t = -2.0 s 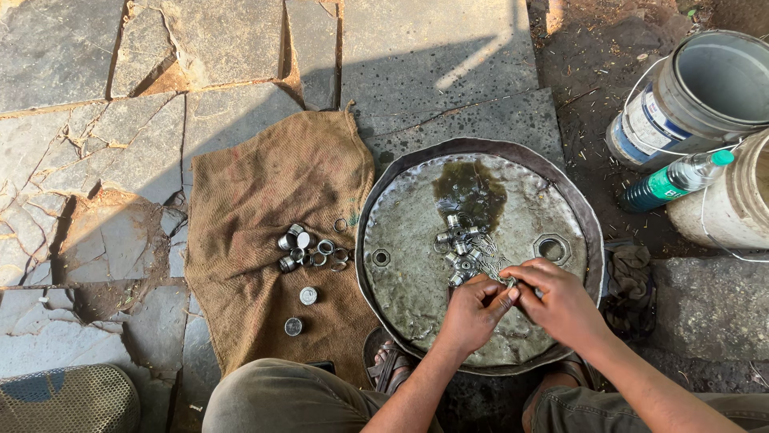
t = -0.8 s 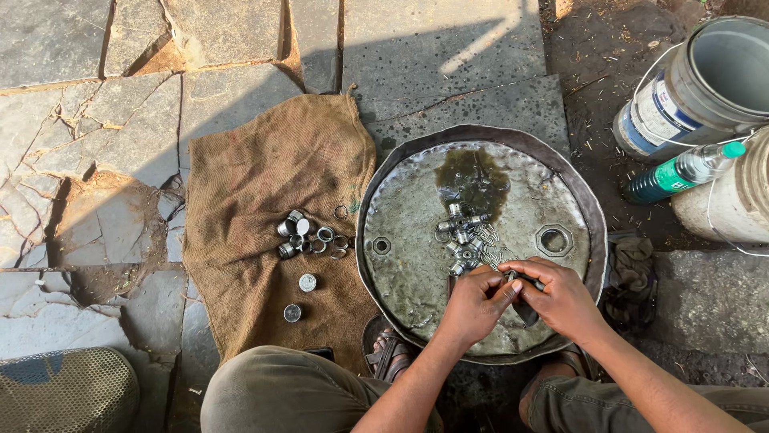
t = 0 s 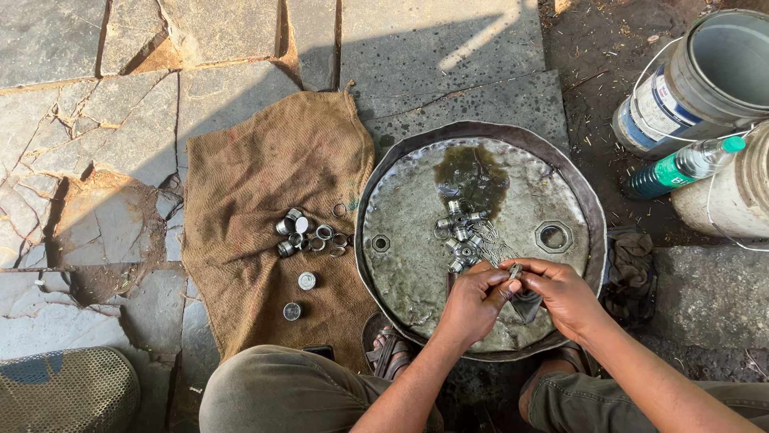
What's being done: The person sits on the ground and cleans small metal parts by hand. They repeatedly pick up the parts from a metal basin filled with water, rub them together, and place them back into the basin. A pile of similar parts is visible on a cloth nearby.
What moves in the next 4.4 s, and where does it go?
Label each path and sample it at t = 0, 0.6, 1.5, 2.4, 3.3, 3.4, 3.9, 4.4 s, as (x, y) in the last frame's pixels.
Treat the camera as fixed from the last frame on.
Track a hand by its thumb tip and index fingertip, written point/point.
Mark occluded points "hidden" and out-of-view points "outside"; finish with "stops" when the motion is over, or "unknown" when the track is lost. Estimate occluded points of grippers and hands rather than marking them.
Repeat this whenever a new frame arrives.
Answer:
small dark cleaning rag: (526, 303) (529, 304) (537, 283) (533, 301) (537, 287) (532, 291) (540, 265) hidden
shiny metal ring: (514, 273) (519, 273) (518, 271) (524, 270) (494, 256) (500, 258) (536, 257) (396, 233)
left hand: (518, 285)/(511, 284) (523, 284)/(514, 284) (521, 281)/(510, 283) (522, 283)/(517, 276) (483, 256)/(495, 268) (486, 258)/(496, 272) (488, 275)/(488, 273) (494, 297)/(488, 286)
right hand: (518, 272)/(502, 261) (520, 269)/(504, 260) (523, 277)/(510, 254) (523, 270)/(508, 258) (530, 266)/(517, 260) (522, 271)/(512, 267) (530, 272)/(537, 260) (369, 247)/(367, 235)

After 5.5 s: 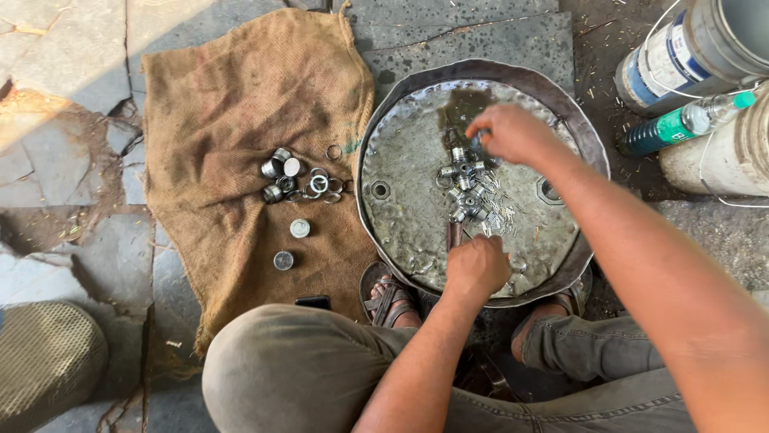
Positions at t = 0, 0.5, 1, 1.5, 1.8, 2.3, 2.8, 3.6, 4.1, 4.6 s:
small dark cleaning rag: (479, 147) (482, 145) (485, 144) (487, 142) (473, 102) (476, 122) (527, 163) (539, 212) (534, 217) (533, 216)
shiny metal ring: hidden hidden (454, 193) (467, 200) (468, 199) (471, 201) (473, 199) (515, 207) (519, 214) (517, 213)
left hand: (505, 255)/(493, 251) (483, 260)/(477, 257) (459, 212)/(430, 183) (467, 204)/(463, 207) (471, 202)/(464, 209) (472, 205)/(464, 211) (479, 198)/(471, 206) (512, 207)/(507, 220) (518, 211)/(508, 219) (517, 214)/(512, 215)
right hand: (482, 139)/(470, 134) (456, 181)/(462, 182) (453, 200)/(455, 199) (472, 138)/(475, 133) (488, 112)/(473, 87) (501, 126)/(474, 109) (522, 158)/(519, 151) (526, 211)/(527, 199) (525, 212)/(526, 204) (525, 216)/(524, 209)

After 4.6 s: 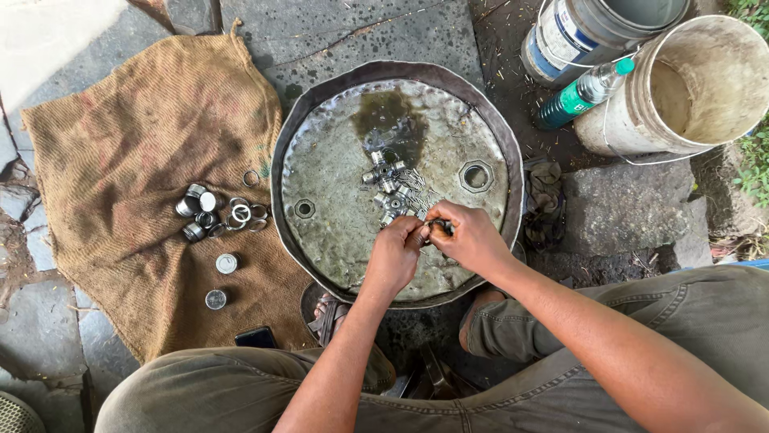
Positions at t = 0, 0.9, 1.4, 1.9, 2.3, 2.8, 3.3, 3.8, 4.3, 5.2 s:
small dark cleaning rag: (442, 227) (439, 239) (438, 233) (453, 215) (450, 224) (450, 234) (445, 227) (446, 242) stops

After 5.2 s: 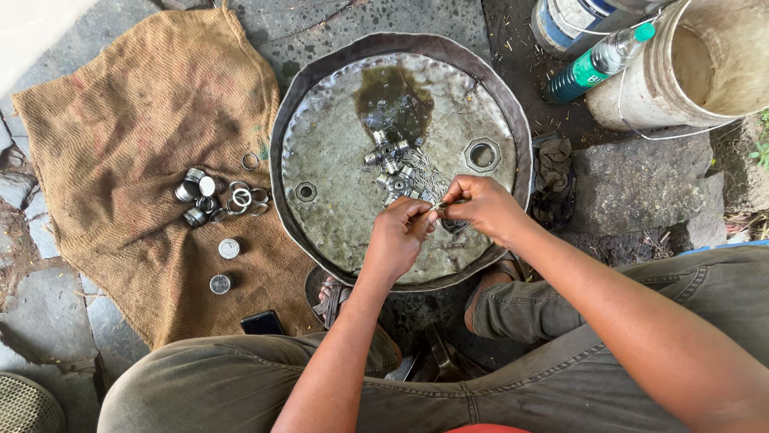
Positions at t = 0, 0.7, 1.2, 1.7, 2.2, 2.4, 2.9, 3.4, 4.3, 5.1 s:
small dark cleaning rag: (453, 220) (476, 202) (449, 211) (447, 215) (445, 219) (449, 211) (449, 211) (450, 208) (459, 191) (448, 203)
left hand: (435, 214)/(434, 210) (423, 206)/(421, 208) (434, 215)/(428, 210) (438, 213)/(431, 208) (440, 215)/(431, 210) (436, 214)/(433, 209) (437, 217)/(432, 209) (438, 216)/(432, 208) (418, 197)/(425, 213) (434, 213)/(428, 219)
right hand: (447, 213)/(449, 206) (454, 186)/(452, 179) (436, 206)/(435, 195) (439, 204)/(439, 194) (441, 205)/(440, 192) (440, 201)/(439, 192) (439, 203)/(438, 195) (440, 200)/(440, 191) (445, 198)/(440, 187) (431, 212)/(427, 199)

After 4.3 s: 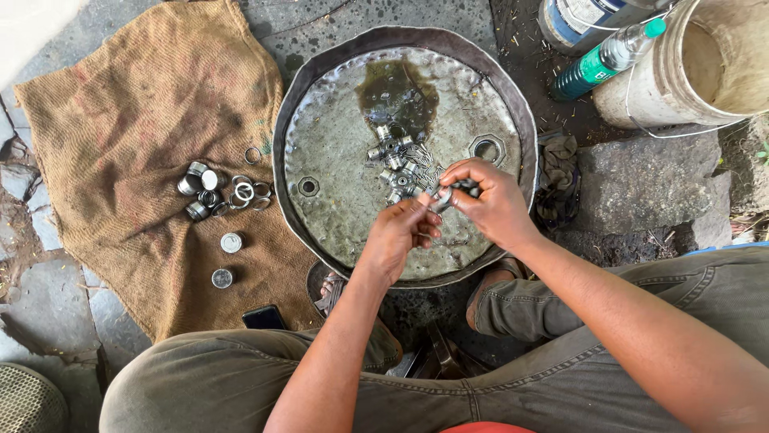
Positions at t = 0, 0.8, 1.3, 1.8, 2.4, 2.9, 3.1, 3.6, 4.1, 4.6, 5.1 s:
small dark cleaning rag: (466, 189) (454, 201) (451, 209) (453, 203) (448, 218) stops
left hand: (424, 195)/(431, 210) (440, 211)/(434, 217) (438, 212)/(432, 219) (433, 206)/(430, 203) (440, 210)/(435, 202) (441, 212)/(436, 201) (440, 212)/(438, 199) (439, 209)/(440, 197) (440, 209)/(437, 200) stops
right hand: (451, 195)/(446, 184) (437, 209)/(433, 196) (443, 210)/(430, 198) (449, 202)/(445, 189) (447, 200)/(440, 186) (446, 198)/(441, 186) (446, 203)/(435, 194) (451, 199)/(441, 187) stops

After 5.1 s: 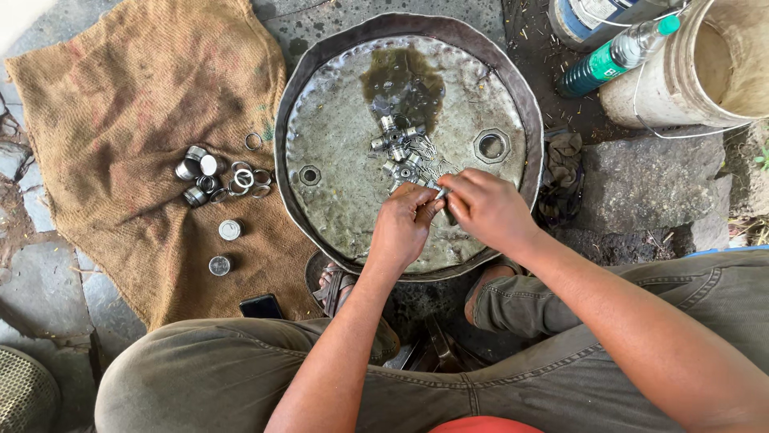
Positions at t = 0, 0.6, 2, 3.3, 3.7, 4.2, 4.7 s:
small dark cleaning rag: (451, 213) (456, 209) (462, 205) (459, 184) (435, 143) (430, 126) (417, 157)
shiny metal ring: (441, 194) (447, 189) (423, 193) (244, 187) stops
left hand: (442, 203)/(439, 196) (446, 207)/(445, 194) (420, 192)/(429, 197) (427, 228)/(415, 224) (428, 223)/(416, 221) (409, 204)/(396, 192) (387, 190)/(390, 200)
right hand: (450, 196)/(443, 182) (455, 192)/(444, 181) (457, 192)/(446, 188) (435, 169)/(449, 172) (426, 128)/(428, 126) (427, 108)/(433, 103) (399, 149)/(401, 134)

